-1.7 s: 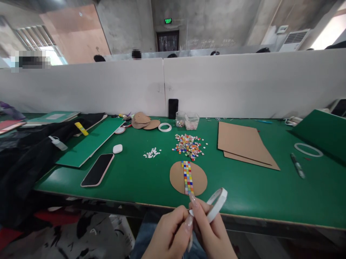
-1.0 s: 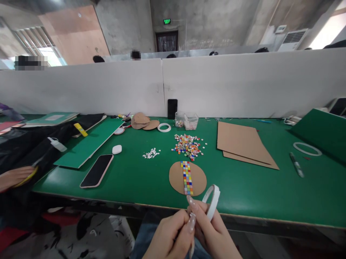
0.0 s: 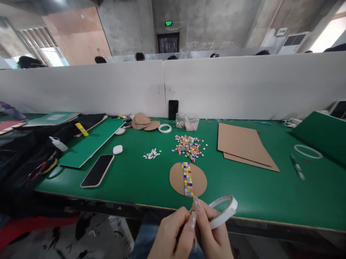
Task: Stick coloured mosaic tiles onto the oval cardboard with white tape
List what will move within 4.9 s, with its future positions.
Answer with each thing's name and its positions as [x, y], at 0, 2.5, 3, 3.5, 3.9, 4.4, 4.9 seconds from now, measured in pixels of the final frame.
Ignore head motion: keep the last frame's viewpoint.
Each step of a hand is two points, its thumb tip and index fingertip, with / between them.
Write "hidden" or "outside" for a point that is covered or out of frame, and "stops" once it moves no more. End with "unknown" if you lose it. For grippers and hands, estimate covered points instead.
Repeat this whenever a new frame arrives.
white tape roll: [222, 212] hidden hidden [199, 191] [209, 189] [218, 194] [223, 196]

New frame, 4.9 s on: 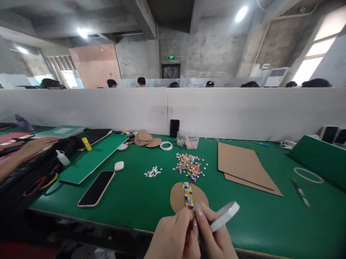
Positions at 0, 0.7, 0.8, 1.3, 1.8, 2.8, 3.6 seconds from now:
left hand: [188, 223]/[194, 232] [187, 224]/[189, 232] [187, 224]/[189, 233] [190, 223]/[190, 233] [188, 223]/[190, 231] [196, 221]/[189, 234] [198, 223]/[192, 237]
right hand: [194, 213]/[191, 229] [197, 220]/[186, 207] [197, 218]/[184, 208] [196, 217]/[185, 214] [195, 218]/[185, 225] [195, 214]/[186, 217] [199, 222]/[192, 210]

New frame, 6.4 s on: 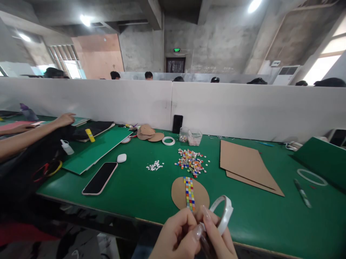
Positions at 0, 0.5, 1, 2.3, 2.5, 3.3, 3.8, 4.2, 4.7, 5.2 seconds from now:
white tape roll: hidden hidden [222, 209] [200, 161] [198, 155] [195, 161] [191, 155] stops
small blue mosaic tile: [202, 226] [203, 226] [200, 218] [192, 177] [180, 151] [182, 155] stops
left hand: [205, 227]/[191, 240] [206, 225]/[192, 239] [203, 214]/[195, 229] [192, 181]/[192, 185] [179, 151]/[181, 152] [182, 155]/[184, 158] [182, 151]/[180, 159] stops

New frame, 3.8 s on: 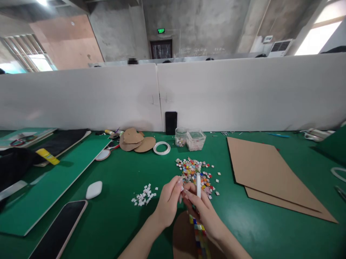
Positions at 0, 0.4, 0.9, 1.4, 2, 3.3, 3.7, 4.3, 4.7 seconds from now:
small blue mosaic tile: [182, 187] [182, 185] [183, 185] [183, 183] [184, 184] [185, 186] [186, 187] [189, 185] hidden
left hand: [183, 181]/[181, 194] [182, 182]/[183, 193] [184, 183]/[182, 195] [183, 182]/[182, 195] [183, 183]/[182, 195] [183, 185]/[185, 193] [186, 184]/[182, 195] [187, 188]/[186, 198] [187, 193]/[187, 199]
right hand: [185, 190]/[184, 198] [185, 190]/[185, 200] [185, 191]/[188, 201] [186, 190]/[185, 199] [186, 190]/[186, 200] [187, 184]/[190, 196] [188, 186]/[190, 198] [191, 182]/[194, 193] [191, 181]/[192, 191]

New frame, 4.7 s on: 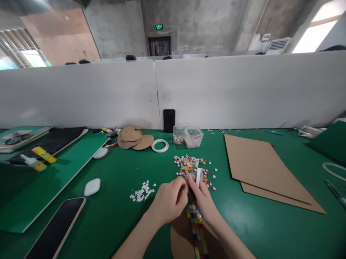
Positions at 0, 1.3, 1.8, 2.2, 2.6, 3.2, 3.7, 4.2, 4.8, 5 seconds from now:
white tape roll: [200, 180] [196, 180] [194, 181] [194, 181] [195, 179] [194, 180] [193, 182] [193, 183] [191, 185] [189, 186]
small blue mosaic tile: hidden hidden hidden hidden hidden hidden [182, 182] [181, 183] [175, 184] [173, 185]
left hand: [184, 188]/[184, 194] [179, 188]/[180, 191] [180, 191]/[180, 195] [181, 193]/[181, 196] [181, 191]/[182, 195] [179, 189]/[180, 193] [173, 184]/[175, 186] [150, 186]/[147, 193] [157, 177]/[154, 191] [173, 182]/[168, 196]
right hand: [188, 177]/[189, 186] [186, 178]/[186, 190] [185, 180]/[186, 190] [184, 180]/[184, 190] [184, 180]/[183, 189] [186, 179]/[188, 191] [185, 177]/[186, 193] [182, 182]/[187, 191] [176, 184]/[182, 193] [173, 188]/[181, 196]

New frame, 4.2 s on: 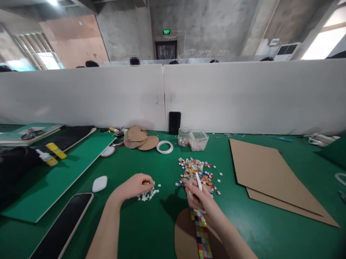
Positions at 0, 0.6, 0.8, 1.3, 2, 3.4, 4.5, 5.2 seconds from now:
white tape roll: [199, 184] [197, 187] [195, 187] [198, 185] [215, 200] [228, 212] [229, 214] [237, 210]
small blue mosaic tile: [187, 184] [181, 185] [179, 186] [181, 184] [181, 195] hidden hidden [192, 213]
left hand: [156, 185]/[152, 192] [164, 177]/[160, 191] [179, 182]/[174, 196] [186, 184]/[181, 194] [182, 197]/[181, 210] [192, 214]/[190, 219] [185, 213]/[187, 212] [190, 212]/[189, 221]
right hand: [188, 183]/[193, 192] [182, 185]/[188, 194] [180, 188]/[186, 197] [181, 187]/[186, 194] [201, 199]/[196, 208] [213, 205]/[204, 206] [213, 206]/[206, 213] [215, 201]/[218, 186]

